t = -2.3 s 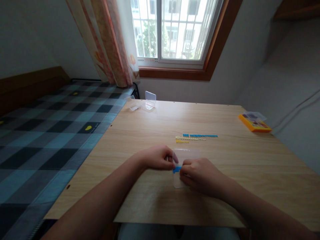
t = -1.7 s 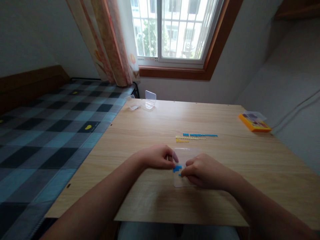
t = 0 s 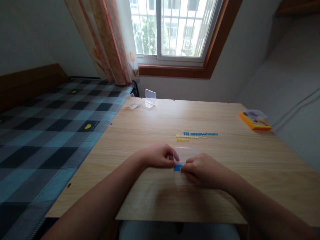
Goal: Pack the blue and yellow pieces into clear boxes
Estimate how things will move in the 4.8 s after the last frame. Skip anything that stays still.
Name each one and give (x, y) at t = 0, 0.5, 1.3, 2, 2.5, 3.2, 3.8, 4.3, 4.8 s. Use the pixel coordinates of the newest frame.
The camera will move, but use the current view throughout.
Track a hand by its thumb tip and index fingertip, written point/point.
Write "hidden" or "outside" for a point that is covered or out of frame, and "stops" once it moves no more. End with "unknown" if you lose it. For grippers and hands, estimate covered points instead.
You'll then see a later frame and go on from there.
small blue piece: hidden hidden hidden (193, 130) (192, 129) (191, 130) (208, 131) (188, 176) (183, 171)
right hand: (190, 173)/(190, 178) (207, 132)/(200, 131) (188, 135)/(184, 133) (198, 125)/(192, 128) (199, 124)/(197, 124) (193, 129)/(190, 127) (210, 132)/(205, 132) (193, 175)/(194, 182) (188, 172)/(191, 177)

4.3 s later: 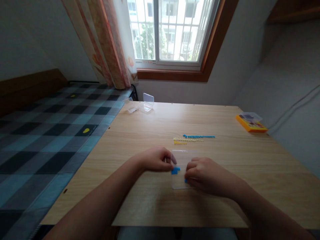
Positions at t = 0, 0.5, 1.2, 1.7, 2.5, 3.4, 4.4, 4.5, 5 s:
small blue piece: (186, 180) (181, 175) (179, 171) (179, 171) (179, 171) (179, 171) (179, 171) (179, 171) hidden
small blue piece: hidden hidden hidden hidden (202, 137) hidden (187, 177) (185, 180) (182, 175)
right hand: (190, 179)/(192, 186) (186, 175)/(188, 180) (186, 173)/(187, 177) (204, 149)/(201, 148) (202, 136)/(198, 136) unknown

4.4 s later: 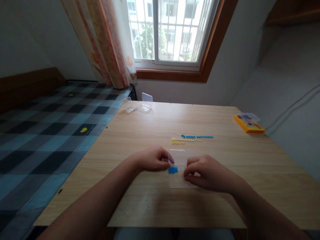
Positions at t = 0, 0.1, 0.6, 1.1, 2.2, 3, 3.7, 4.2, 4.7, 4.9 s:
small blue piece: (185, 177) (182, 180) (180, 175) (179, 174) (178, 174) (179, 173) (178, 174) hidden hidden hidden
right hand: (189, 177)/(187, 182) (187, 179)/(185, 185) (184, 176)/(184, 179) (185, 176)/(183, 181) (184, 176)/(180, 180) (185, 177)/(186, 181) (184, 177)/(187, 183) (188, 177)/(188, 183) (204, 139)/(201, 139) (204, 134)/(200, 133)

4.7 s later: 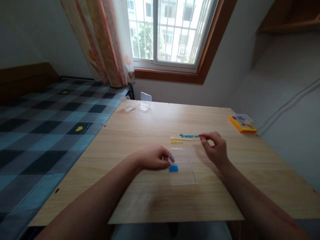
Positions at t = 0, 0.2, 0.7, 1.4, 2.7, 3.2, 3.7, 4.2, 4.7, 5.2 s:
small blue piece: hidden hidden hidden (181, 133) (182, 169) (182, 168) (180, 167) stops
right hand: (203, 138)/(199, 138) (202, 133)/(198, 132) (186, 133)/(183, 131) (181, 131)/(180, 130) (186, 170)/(184, 175) (187, 169)/(185, 174) (186, 169)/(186, 175) stops

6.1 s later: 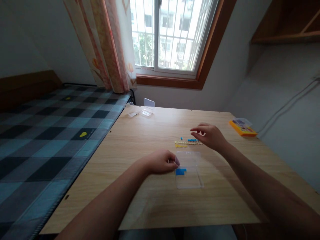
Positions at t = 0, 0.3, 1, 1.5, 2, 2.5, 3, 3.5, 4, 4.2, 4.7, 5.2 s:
small blue piece: (182, 139) (182, 139) (190, 154) (201, 176) (189, 177) (186, 176) (185, 174) stops
right hand: (192, 134)/(191, 134) (183, 136)/(185, 137) (184, 137)/(184, 138) (205, 172)/(201, 177) (195, 178)/(196, 184) (193, 178)/(195, 184) (192, 175)/(194, 181) (193, 174)/(193, 180) stops

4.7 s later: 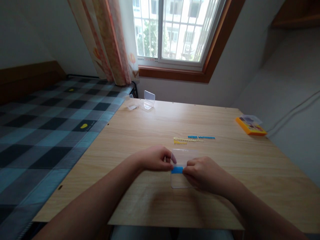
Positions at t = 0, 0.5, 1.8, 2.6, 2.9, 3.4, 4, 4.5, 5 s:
small blue piece: hidden hidden (200, 136) (219, 135) (217, 136) (216, 147) (185, 174) (186, 174) (184, 171)
right hand: (189, 174)/(190, 179) (191, 174)/(192, 179) (202, 133)/(197, 134) (223, 131)/(221, 131) (219, 135)/(218, 134) (217, 148)/(213, 146) (190, 176)/(187, 177) (193, 175)/(190, 181) (190, 174)/(191, 180)

